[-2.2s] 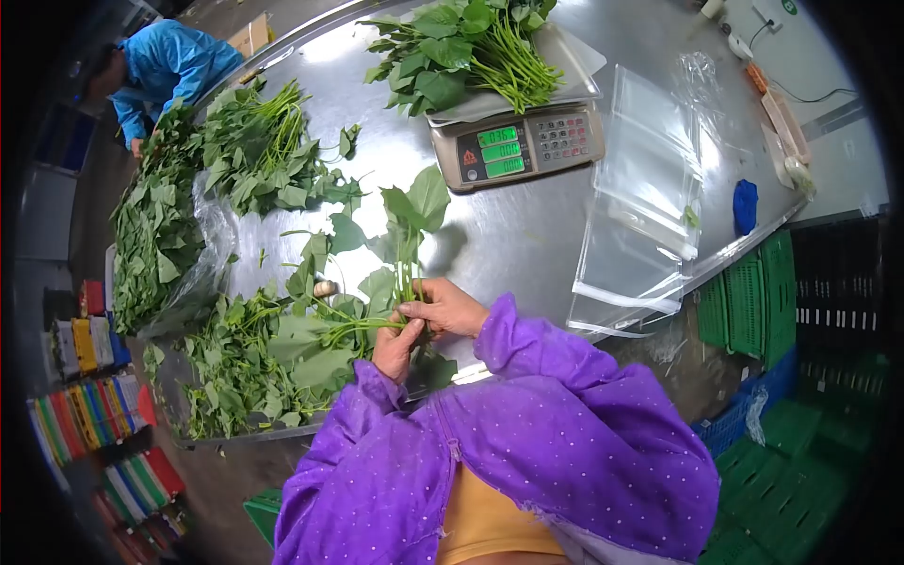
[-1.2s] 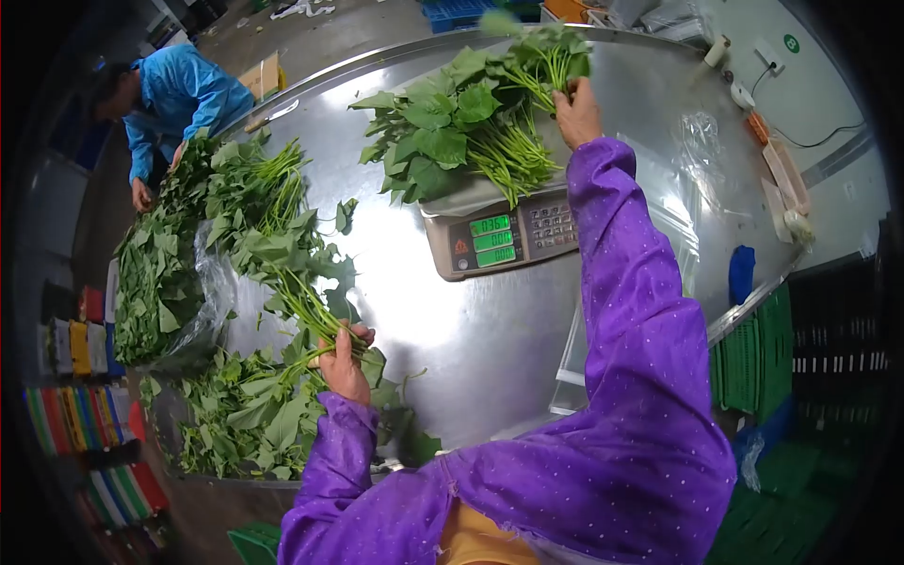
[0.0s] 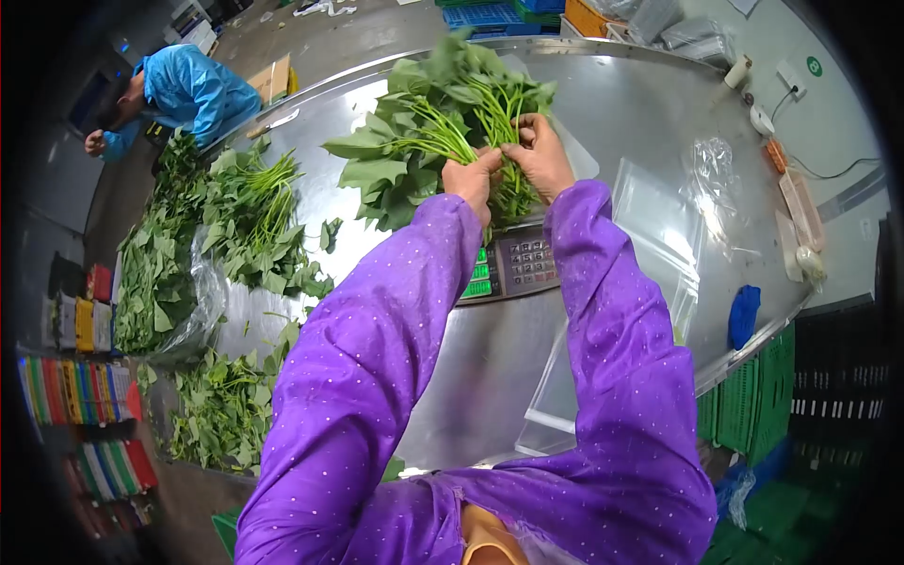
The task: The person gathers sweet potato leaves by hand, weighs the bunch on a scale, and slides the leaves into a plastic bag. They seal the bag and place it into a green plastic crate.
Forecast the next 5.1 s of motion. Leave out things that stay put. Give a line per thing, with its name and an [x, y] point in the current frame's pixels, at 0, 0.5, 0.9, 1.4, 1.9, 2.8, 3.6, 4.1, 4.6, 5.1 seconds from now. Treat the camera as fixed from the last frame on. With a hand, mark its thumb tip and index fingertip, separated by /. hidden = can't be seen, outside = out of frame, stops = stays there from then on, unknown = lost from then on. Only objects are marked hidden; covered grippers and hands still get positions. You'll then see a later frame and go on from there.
loose bunch of sweet potato leaves: [407, 148] [306, 239] [312, 328] [323, 344] [302, 366] [306, 346] [287, 347] [310, 329] [319, 347] [319, 347]
small bunch of sweet potato leaves: hidden hidden hidden hidden hidden hidden [311, 346] [334, 341] [322, 358] [275, 395]
single leafy stem: hidden hidden hidden [452, 312] [452, 312] [418, 386] hidden hidden hidden hidden
left hand: [496, 150]/[486, 149] [375, 251]/[370, 227] [335, 354]/[349, 340] [321, 381]/[330, 369] [311, 395]/[313, 383] [316, 403]/[316, 373] [290, 406]/[295, 385] [319, 394]/[306, 383] [360, 403]/[338, 388] [307, 437]/[301, 432]
right hand: [507, 142]/[518, 122] [422, 234]/[425, 199] [352, 370]/[343, 351] [402, 335]/[397, 342] [400, 337]/[405, 336] [398, 423]/[396, 407] [323, 405]/[327, 396] [359, 390]/[359, 385] [377, 412]/[371, 403] [311, 416]/[312, 419]

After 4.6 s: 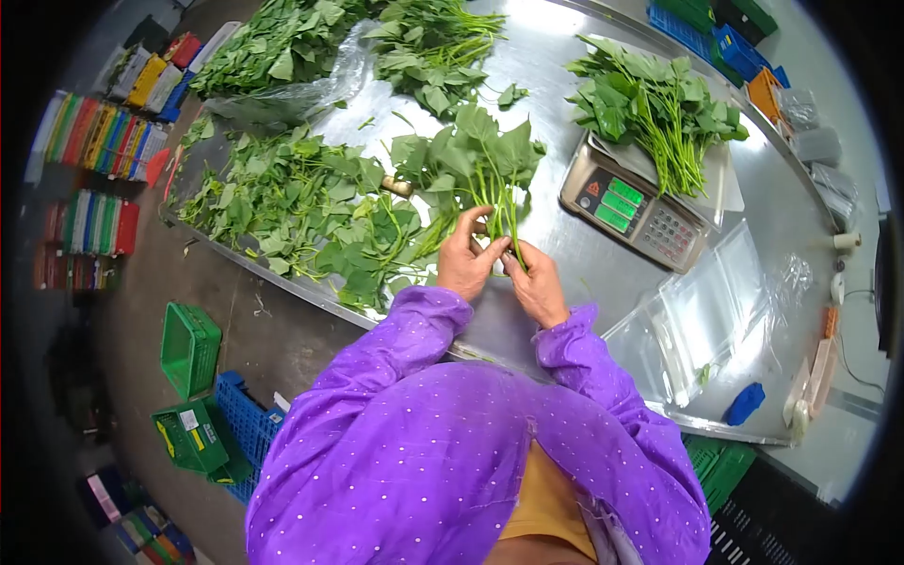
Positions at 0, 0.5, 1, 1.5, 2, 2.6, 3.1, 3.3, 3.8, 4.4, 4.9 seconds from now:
small bunch of sweet potato leaves: [494, 177] [416, 180] [413, 180] [537, 139] [526, 123] [595, 123] [595, 152] [798, 176] [697, 103] hidden hidden
left hand: [504, 238]/[490, 212] [423, 240]/[417, 232] [388, 241]/[377, 231] [374, 275]/[372, 256] [407, 202]/[437, 195] [376, 196]/[387, 195] [475, 247]/[470, 256] [420, 252]/[416, 257] [375, 242]/[368, 240] [456, 201]/[456, 180] [542, 201]/[543, 187]
right hand: [507, 258]/[504, 247] [442, 222]/[428, 229] [397, 216]/[382, 214] [501, 129]/[483, 117] [501, 136]/[478, 131] [552, 158]/[523, 150] [555, 187]/[526, 185] [731, 169]/[703, 165] [705, 133]/[715, 126] [771, 286]/[767, 279] [755, 227]/[749, 222]

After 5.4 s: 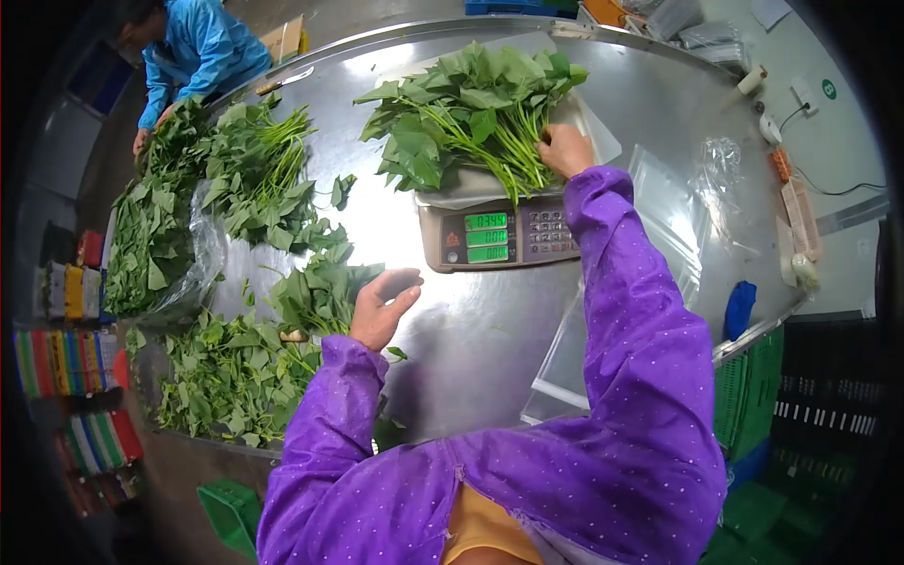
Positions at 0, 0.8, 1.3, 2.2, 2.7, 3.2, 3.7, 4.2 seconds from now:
large bunch of sweet potato leaves: [473, 116] [473, 116] [473, 116] [465, 130] [447, 378] [449, 398] [475, 426] [464, 459]
translucent plastic wrapping sheet: [582, 124] [582, 124] [582, 124] [510, 149] [491, 375] [468, 406] [477, 401] [464, 417]
left hand: [418, 292]/[416, 276] [272, 368]/[270, 356] [337, 315]/[340, 302] [390, 193]/[392, 182] [376, 304]/[384, 296] [395, 339]/[403, 330] [420, 420]/[424, 410] [438, 471]/[440, 447]
right hand: [539, 139]/[548, 137] [349, 352]/[350, 341] [600, 209]/[596, 205] [599, 170]/[590, 161] [464, 465]/[464, 456] [417, 403]/[411, 379] [464, 422]/[460, 395] [474, 413]/[462, 360]

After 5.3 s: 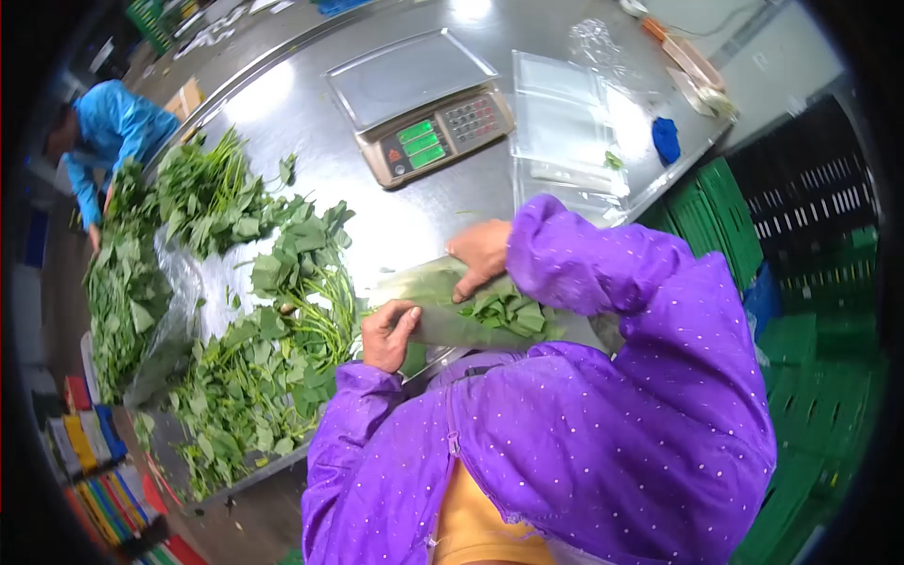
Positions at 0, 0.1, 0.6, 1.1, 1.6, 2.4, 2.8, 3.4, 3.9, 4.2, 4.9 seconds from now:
large bunch of sweet potato leaves: [473, 304] [479, 316] [610, 310] [667, 296] [671, 266] [663, 305] [635, 261] [622, 260] [628, 250] [618, 241] [586, 246]
translucent plastic wrapping sheet: [459, 304] [469, 315] [593, 314] [661, 302] [662, 276] [656, 314] [620, 279] [609, 278] [614, 272] [601, 263] [565, 262]
clear plastic bag: hidden hidden [555, 203] [555, 203] [555, 203] [567, 200] [563, 192] [566, 199] [591, 202] [583, 211] [568, 241]
left hand: [421, 313]/[423, 313] [434, 304]/[434, 302] [591, 243]/[584, 237] [615, 151]/[604, 146] [480, 201]/[470, 172] [579, 215]/[581, 203] [570, 203]/[568, 201] [567, 205]/[565, 207] [609, 213]/[610, 208] [571, 184]/[561, 185] [574, 271]/[554, 261]
right hand: [466, 305]/[467, 269] [480, 313]/[489, 284] [605, 298]/[596, 279] [690, 305]/[668, 295] [696, 268]/[674, 264] [689, 315]/[668, 311] [669, 257]/[640, 249] [646, 258]/[633, 246] [645, 239]/[643, 219] [643, 228]/[633, 216] [632, 296]/[611, 304]

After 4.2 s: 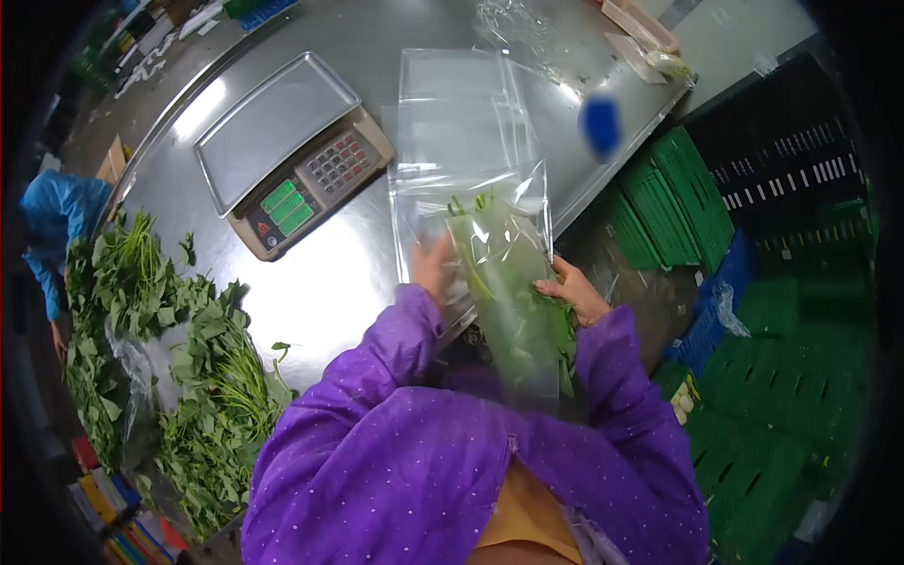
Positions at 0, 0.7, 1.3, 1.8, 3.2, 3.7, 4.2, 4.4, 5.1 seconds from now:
large bunch of sweet potato leaves: [513, 294] [475, 304] [414, 241] [343, 192] [370, 279] [415, 329] [371, 318] [377, 322] [389, 342]
translucent plastic wrapping sheet: [513, 299] [469, 305] [431, 230] [405, 140] hidden [297, 130] stops
clear plastic bag: [480, 247] [461, 290] [424, 255] [357, 230] [375, 284] [421, 334] [379, 328] [385, 332] [401, 350]
thin white adhesive backing strip: hidden hidden hidden hidden [480, 260] [513, 406] [428, 417] [434, 418] [453, 428]
left hand: [444, 233]/[441, 229] [442, 354]/[432, 329] [366, 227]/[377, 253] [227, 300]/[219, 272] [343, 337]/[290, 286] [352, 355]/[327, 317] [350, 415]/[329, 396] [364, 418]/[362, 408] [389, 433]/[396, 432]
right hand: [539, 282]/[535, 257] [532, 360]/[510, 366] [451, 215]/[457, 240] [398, 84]/[411, 121] unknown

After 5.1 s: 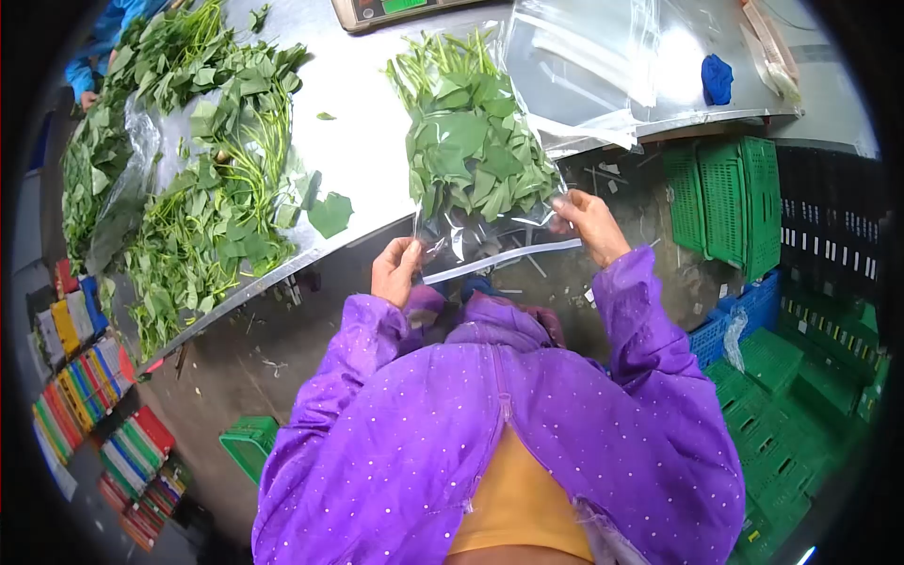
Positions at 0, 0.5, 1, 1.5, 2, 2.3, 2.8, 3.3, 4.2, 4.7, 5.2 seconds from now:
large bunch of sweet potato leaves: [466, 134] [462, 140] [462, 140] [462, 140] [462, 140] [462, 140] [458, 124] [452, 116] [381, 141] [383, 140] [367, 155]
clear plastic bag: [473, 153] [472, 155] [469, 156] [470, 157] [467, 158] [463, 156] [458, 126] [452, 118] [381, 141] [383, 140] [374, 152]
thin white adhesive backing strip: [503, 258] [479, 274] [523, 272] [555, 239] hidden hidden hidden hidden hidden hidden hidden
left hand: [416, 246]/[422, 251] [413, 250]/[416, 249] [415, 248]/[418, 250] [414, 248]/[414, 232] [401, 249]/[398, 250] [397, 249]/[397, 247] [386, 194]/[387, 200] [383, 212]/[393, 173] [308, 145]/[295, 132] [343, 159]/[319, 145] [311, 157]/[283, 148]
right hand: [559, 201]/[559, 210] [451, 275]/[443, 262] [554, 329]/[551, 322] [559, 207]/[557, 208] [591, 203]/[592, 190] [556, 226]/[536, 213] [540, 145]/[539, 161] [547, 195]/[526, 154] [498, 90]/[499, 87] [566, 221]/[562, 220] [591, 272]/[587, 272]

